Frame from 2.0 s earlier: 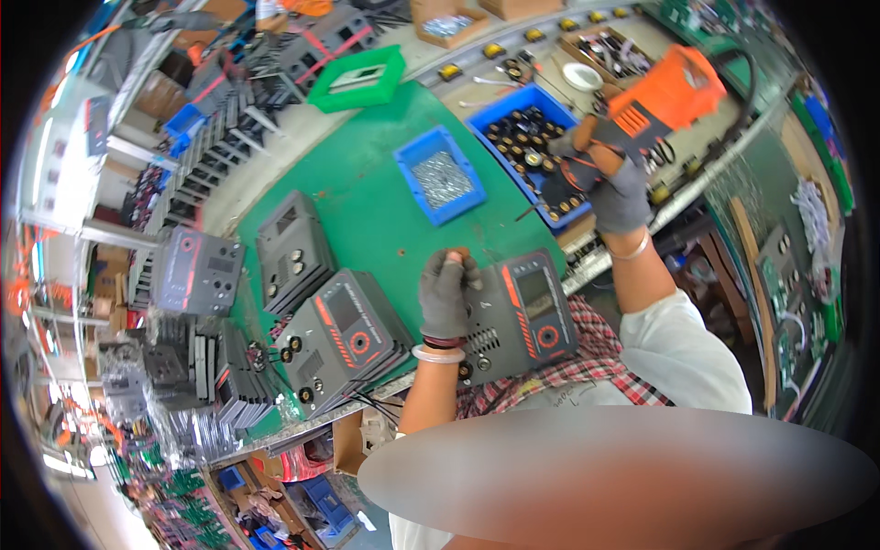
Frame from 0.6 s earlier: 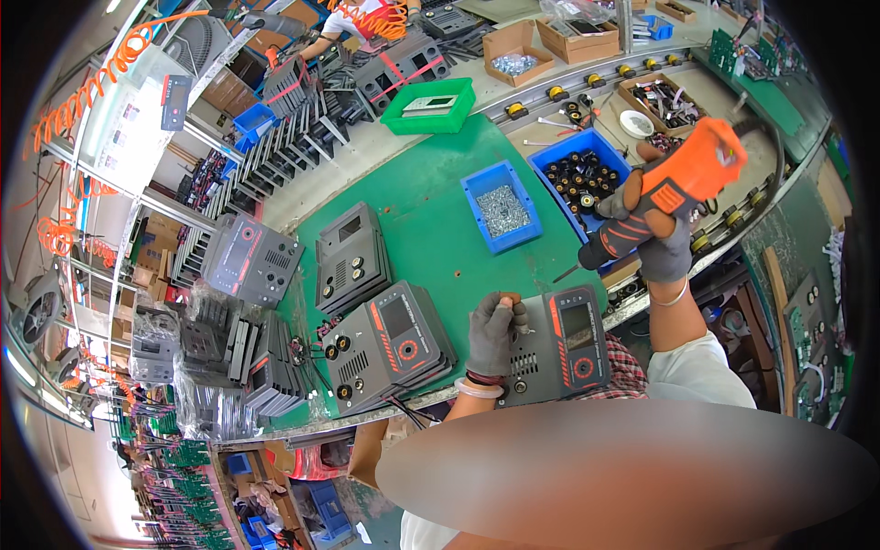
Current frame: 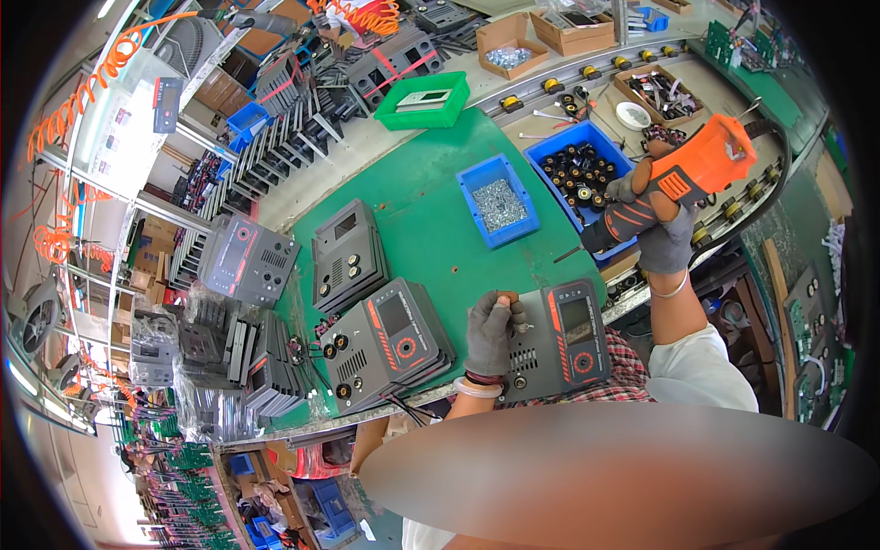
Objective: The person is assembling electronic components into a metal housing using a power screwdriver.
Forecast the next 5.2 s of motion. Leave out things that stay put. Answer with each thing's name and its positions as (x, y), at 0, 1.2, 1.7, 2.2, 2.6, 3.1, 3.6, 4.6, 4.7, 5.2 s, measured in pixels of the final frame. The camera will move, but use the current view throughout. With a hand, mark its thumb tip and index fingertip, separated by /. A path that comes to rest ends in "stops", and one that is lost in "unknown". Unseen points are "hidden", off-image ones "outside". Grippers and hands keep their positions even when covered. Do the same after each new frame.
orange and black power screwdriver: (671, 186) (710, 267) (687, 284) (676, 269) (638, 232) (657, 219) (650, 178) (596, 183) (593, 174) (606, 132)
left hand: (504, 296)/(516, 300) (513, 309)/(519, 315) (515, 308)/(521, 313) (517, 310)/(522, 315) (518, 314)/(523, 316) (522, 316)/(527, 318) (527, 318)/(528, 320) stops
right hand: (656, 202)/(649, 145) (727, 268)/(713, 257) (703, 281)/(690, 273) (693, 266)/(679, 261) (654, 225)/(643, 219) (676, 216)/(662, 205) (662, 177)/(658, 165) (590, 213)/(609, 187) (583, 210)/(610, 182) (610, 179)/(625, 144)

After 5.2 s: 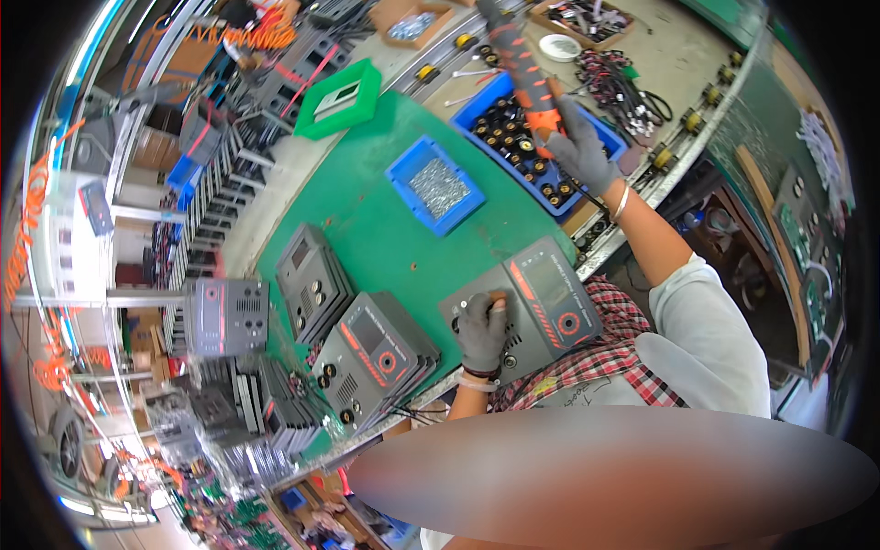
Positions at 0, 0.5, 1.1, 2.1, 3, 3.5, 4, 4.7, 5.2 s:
orange and black power screwdriver: (527, 80) (466, 206) (463, 200) (581, 142) (541, 218) (580, 188) (579, 277) (527, 317) (491, 381)
left hand: (501, 301)/(498, 300) (503, 300)/(501, 298) (505, 301)/(504, 299) (518, 303)/(513, 300) (496, 283)/(498, 273) (470, 312)/(479, 310) (480, 338)/(491, 331) (485, 365)/(497, 364) (500, 380)/(510, 360)
right hand: (545, 131)/(552, 86) (497, 232)/(493, 208) (496, 224)/(489, 187) (596, 173)/(562, 151) (564, 300)/(539, 172) (626, 159)/(556, 115) (607, 298)/(562, 168) (548, 349)/(482, 216) (499, 401)/(446, 319)

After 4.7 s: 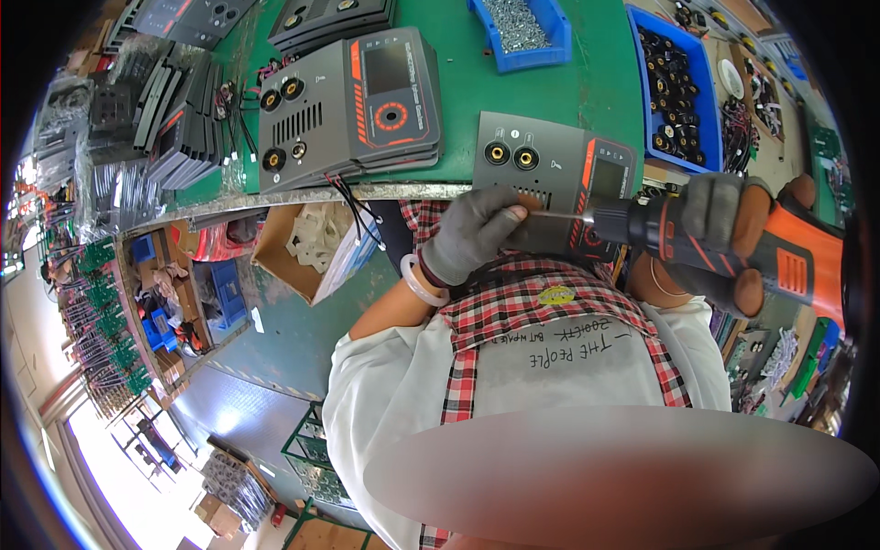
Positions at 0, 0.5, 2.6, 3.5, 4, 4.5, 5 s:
orange and black power screwdriver: (749, 247) (648, 261) (776, 218) outside (730, 187) (765, 241) (790, 248)
gray front panel with orange markings: (553, 186) (551, 183) (325, 76) (338, 103) stops
left hand: (509, 208)/(514, 218) (482, 232)/(498, 219) (247, 186)/(251, 159) (457, 206)/(457, 194) (502, 155)/(493, 137) (519, 201)/(525, 196) (414, 80)/(405, 58)
right hand: (744, 291)/(807, 164) (608, 284)/(685, 154) (758, 187)/(773, 170) outside (710, 176)/(761, 111) (758, 264)/(756, 181) (770, 258)/(768, 215)

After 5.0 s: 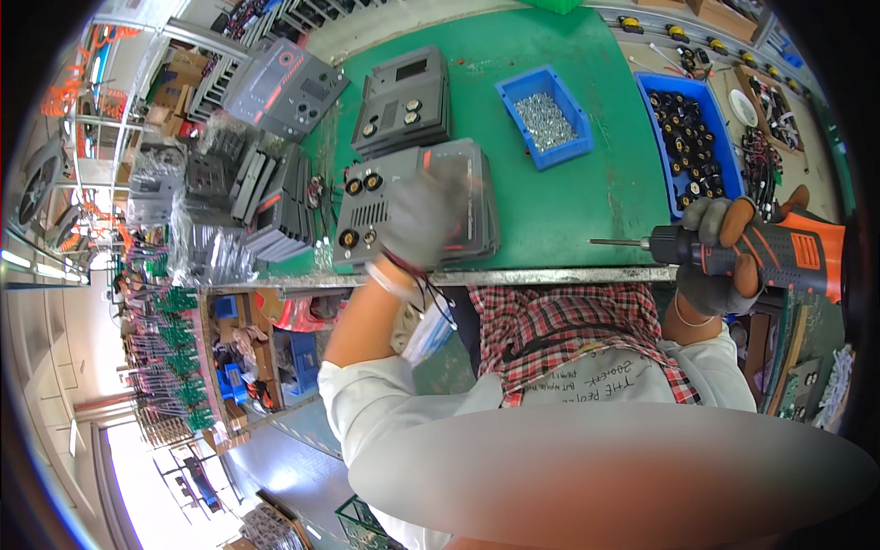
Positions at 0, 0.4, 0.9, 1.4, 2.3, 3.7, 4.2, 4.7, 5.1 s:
orange and black power screwdriver: (763, 254) (780, 231) (826, 297) (790, 318) (640, 196) (639, 181) (632, 193) (633, 197) (626, 210)
gray front panel with orange markings: (401, 99) (406, 102) (348, 8) (603, 306) (581, 288) stops
round metal connector with wires: hidden hidden hidden hidden hidden hidden (226, 282) (495, 337) (521, 324)
left hand: (469, 186)/(460, 169) (376, 139)/(381, 120) (320, 54)/(302, 45) (545, 297)/(554, 295) (314, 236)/(317, 235) (198, 145)/(189, 136) (238, 269)/(241, 243) (490, 347)/(486, 339) (540, 328)/(545, 305)
right hand: (744, 271)/(737, 235) (724, 224)/(725, 213) (800, 306)/(803, 259) (813, 347)/(829, 272) (644, 183)/(632, 179) (631, 190)/(618, 193) (637, 182)/(630, 182) (637, 189)/(632, 188) (636, 192)/(628, 183)

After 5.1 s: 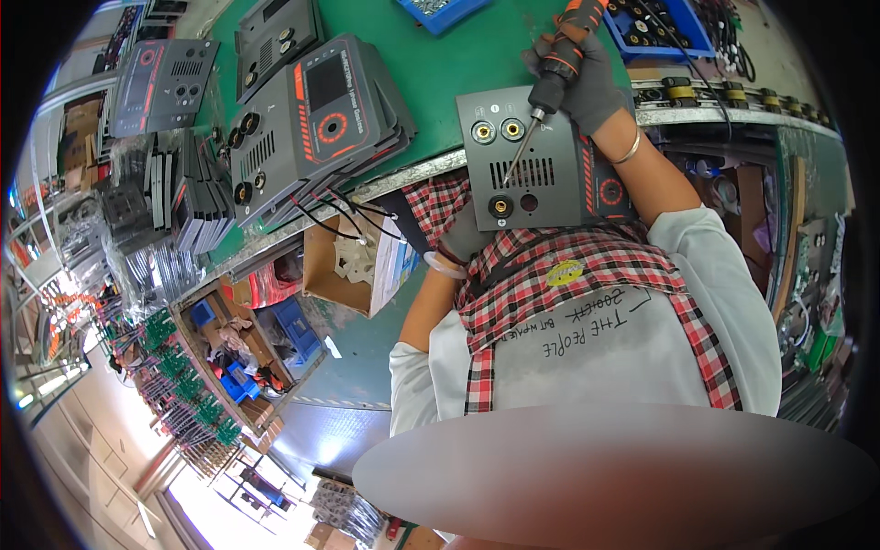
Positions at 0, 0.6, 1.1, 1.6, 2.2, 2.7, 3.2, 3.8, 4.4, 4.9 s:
orange and black power screwdriver: (564, 55) (558, 48) (561, 53) (627, 78) (573, 113) (547, 112) outside outside hidden hidden
gray front panel with orange markings: (539, 158) (529, 149) (529, 149) (524, 144) (511, 152) (522, 143) (539, 136) stops
round metal connector with wires: (471, 219) (506, 189) (506, 187) (511, 182) (506, 185) (517, 182) (510, 178) stops
left hand: (502, 217)/(500, 189) (509, 200)/(511, 180) (493, 212)/(494, 177) (506, 199)/(506, 192) (509, 197)/(506, 188) (510, 197)/(514, 181) (462, 201)/(469, 190) (392, 15)/(377, 6) outside outside/(418, 2)
right hand: (570, 31)/(556, 25) (584, 18)/(559, 20) (580, 19)/(565, 23) (562, 129)/(561, 117) (501, 169)/(498, 158) (492, 173)/(488, 161) outside outside outside unknown

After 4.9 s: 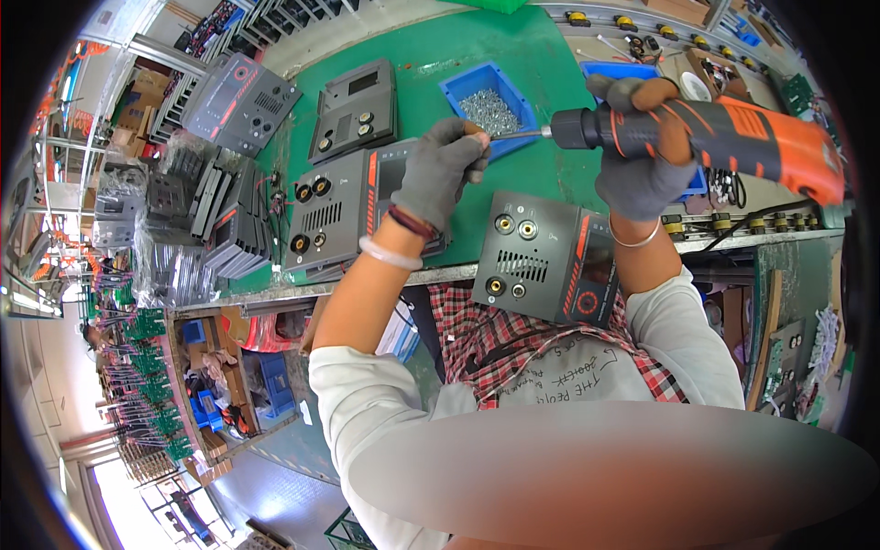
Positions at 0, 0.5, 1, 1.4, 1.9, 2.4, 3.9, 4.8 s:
orange and black power screwdriver: (708, 135) (685, 242) (614, 235) (612, 249) (597, 260) (572, 259) (761, 220) (721, 190)
gray front panel with orange markings: (547, 261) (547, 261) (541, 257) (550, 251) (547, 247) (547, 248) (493, 32) (480, 36)
round metal connector with wires: (518, 290) (518, 290) (524, 289) (539, 285) (539, 277) (542, 275) hidden hidden
left hand: (484, 136)/(486, 140) (492, 252)/(499, 268) (479, 297)/(481, 302) (509, 308)/(517, 304) (527, 302)/(533, 303) (531, 306)/(538, 304) (478, 50)/(461, 62) (331, 155)/(330, 151)
right hand: (666, 119)/(646, 102) (665, 271)/(636, 235) (570, 261)/(565, 259) (545, 281)/(546, 276) (534, 289)/(535, 283) (514, 295)/(513, 285) (757, 219)/(767, 182) (719, 188)/(700, 166)

